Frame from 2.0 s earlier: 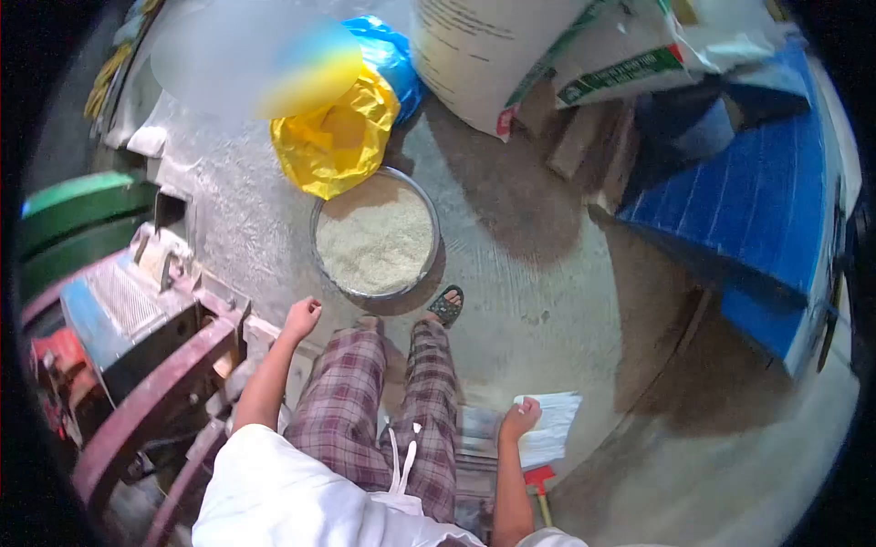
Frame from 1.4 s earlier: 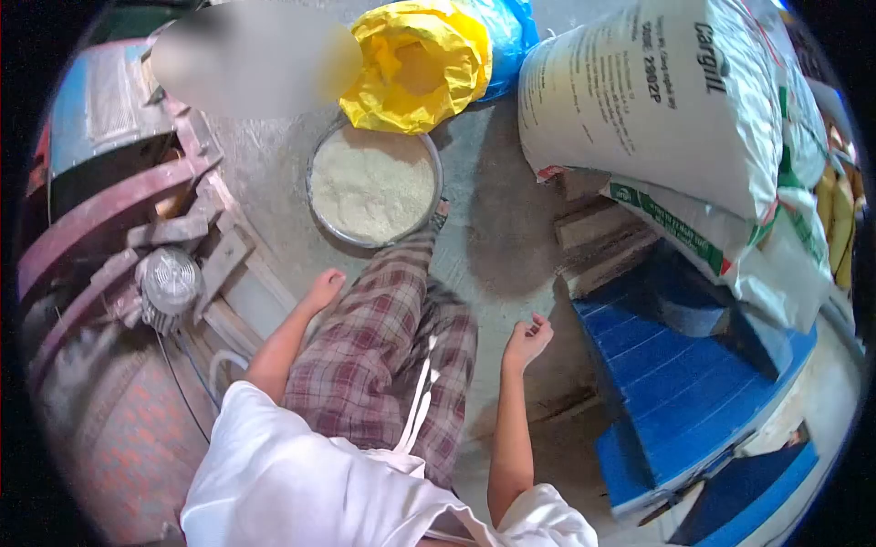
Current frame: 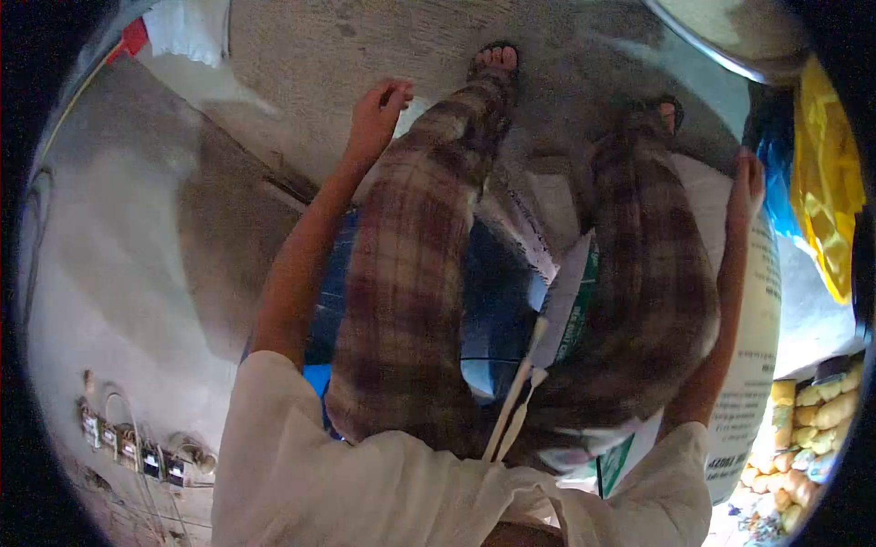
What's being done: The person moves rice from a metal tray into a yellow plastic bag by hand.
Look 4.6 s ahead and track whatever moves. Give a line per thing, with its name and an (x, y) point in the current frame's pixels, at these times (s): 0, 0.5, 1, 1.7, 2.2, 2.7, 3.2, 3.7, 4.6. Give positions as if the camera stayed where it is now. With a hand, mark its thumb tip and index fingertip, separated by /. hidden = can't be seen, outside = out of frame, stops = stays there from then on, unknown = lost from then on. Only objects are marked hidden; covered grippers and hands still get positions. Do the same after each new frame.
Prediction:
yellow plastic bag: (828, 185) (828, 185) (828, 185) (828, 185) (828, 185) (828, 185) (828, 185) hidden (847, 205)
left hand: (404, 91)/(409, 89) (531, 60)/(526, 60) (504, 57)/(504, 56) (495, 45)/(492, 43) (489, 41)/(488, 39) (388, 103)/(393, 99) (352, 339)/(276, 360) (400, 448)/(353, 493) outside
right hand: (744, 153)/(741, 150) (755, 62)/(753, 52) (709, 9)/outside (706, 41)/(704, 19) (684, 30)/(676, 9) unknown

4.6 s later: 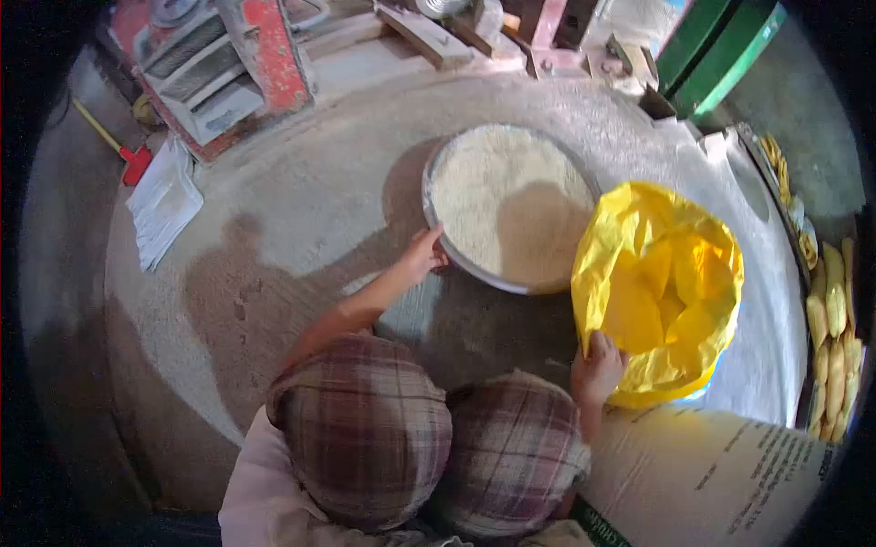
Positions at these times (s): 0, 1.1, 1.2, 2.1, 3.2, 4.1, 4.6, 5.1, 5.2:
round metal tray of rice: (509, 208) (467, 273) (467, 273) (467, 273) (467, 273) (467, 273) (467, 273) hidden hidden
left hand: (440, 227)/(444, 232) (430, 253)/(428, 245) (446, 243)/(443, 233) (460, 264)/(483, 262) (469, 283)/(472, 261) (474, 271)/(473, 254) unknown
right hand: (585, 351)/(590, 346) (518, 252)/(518, 245) (514, 259)/(517, 251) (500, 277)/(482, 267) (493, 295)/(511, 275) (530, 300)/(526, 289) (542, 308)/(531, 300) (569, 383)/(558, 373) (572, 392)/(562, 382)

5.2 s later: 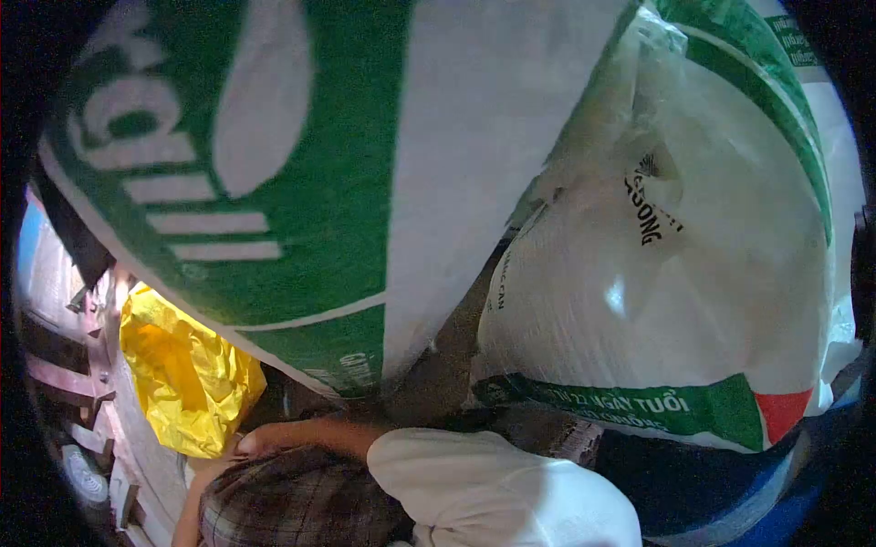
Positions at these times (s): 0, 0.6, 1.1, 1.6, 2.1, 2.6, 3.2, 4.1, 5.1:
left hand: (243, 465)/(236, 467) (248, 462)/(242, 467) (204, 485)/(197, 483) (768, 395)/(819, 367) (715, 410)/(778, 384) (243, 473)/(238, 454) (216, 445)/(214, 437) (267, 399)/(261, 390) (269, 320)/(260, 312)
right hand: (255, 460)/(252, 468) (250, 464)/(247, 468) (270, 461)/(259, 457) (280, 459)/(270, 453) (282, 463)/(278, 457) (282, 456)/(283, 450) (262, 431)/(275, 439) (274, 441)/(270, 443) (262, 380)/(261, 375)

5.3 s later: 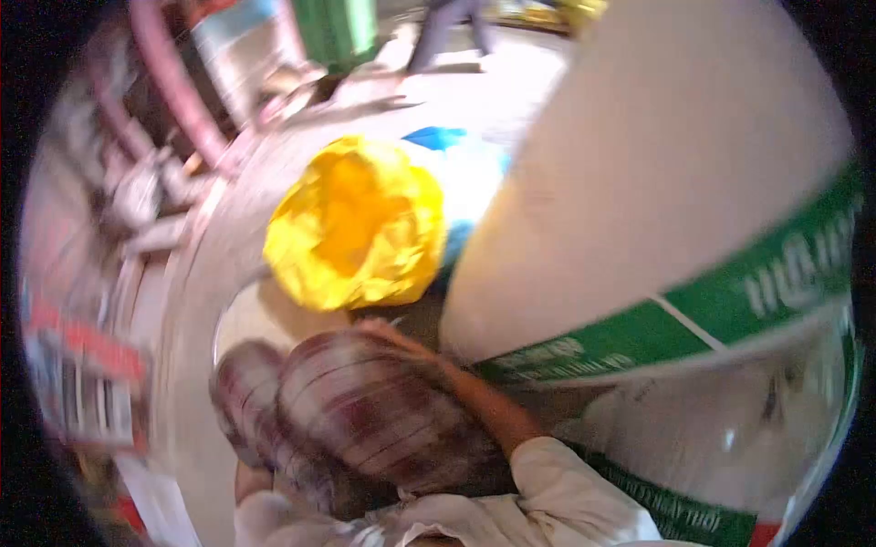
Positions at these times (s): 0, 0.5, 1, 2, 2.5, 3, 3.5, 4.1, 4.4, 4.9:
left hand: (358, 272)/(351, 263) (263, 348)/(255, 344) (242, 353)/(229, 351) (232, 331)/(240, 315) (278, 221)/(288, 217) (229, 324)/(226, 317) (253, 339)/(251, 336) (234, 328)/(240, 312) (234, 241)/(238, 239) (218, 278)/(221, 273)
right hand: (369, 299)/(368, 295) (299, 328)/(298, 328) (287, 320)/(295, 305) (261, 307)/(248, 313) (292, 212)/(283, 212) (230, 306)/(228, 288) (278, 311)/(279, 307) (254, 303)/(241, 308) (249, 234)/(238, 235) (282, 213)/(286, 199)

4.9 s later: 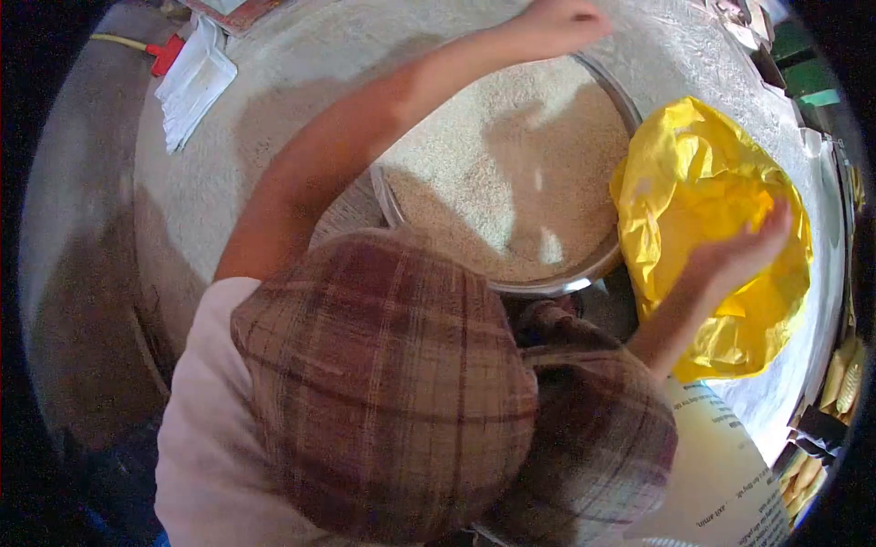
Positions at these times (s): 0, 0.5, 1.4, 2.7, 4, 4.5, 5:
left hand: (610, 41)/(610, 39) (511, 98)/(509, 80) (657, 54)/(684, 74) (498, 118)/(509, 121) (518, 85)/(516, 81) (486, 121)/(493, 118) (468, 85)/(495, 75)
right hand: (777, 213)/(779, 194) (556, 117)/(571, 108) (700, 100)/(682, 65) (564, 143)/(549, 131) (720, 152)/(736, 157) (542, 126)/(535, 115) (549, 84)/(502, 62)

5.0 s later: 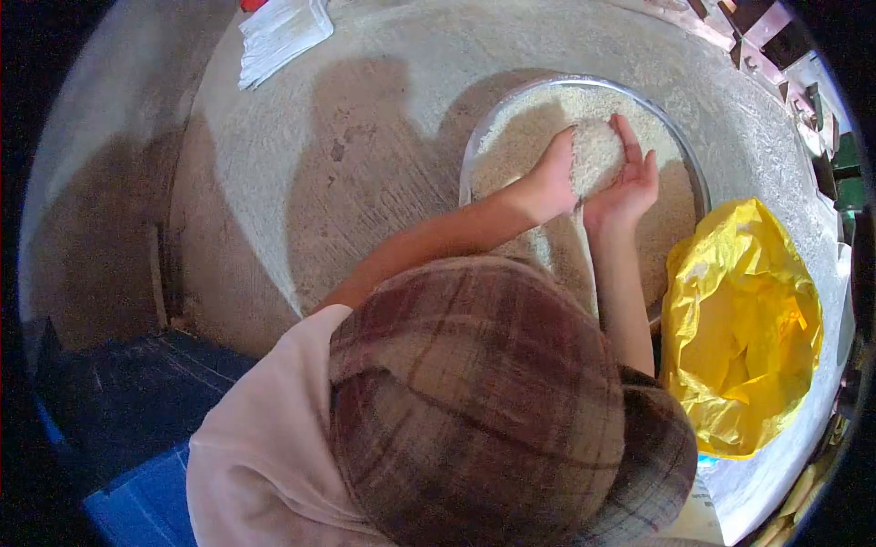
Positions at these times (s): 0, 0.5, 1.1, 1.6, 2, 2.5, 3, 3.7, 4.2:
left hand: (584, 130)/(610, 129) (608, 155)/(609, 156) (627, 176)/(644, 189) (789, 280)/(784, 278) (623, 130)/(621, 123) (569, 187)/(570, 185) (638, 186)/(659, 196) (730, 175)/(721, 173) (603, 171)/(606, 157)
right hand: (657, 156)/(622, 121) (671, 214)/(673, 202) (654, 215)/(641, 188) (790, 317)/(788, 279) (797, 329)/(801, 346) (628, 227)/(628, 221) (671, 223)/(656, 192) (781, 367)/(787, 353) (634, 207)/(648, 200)

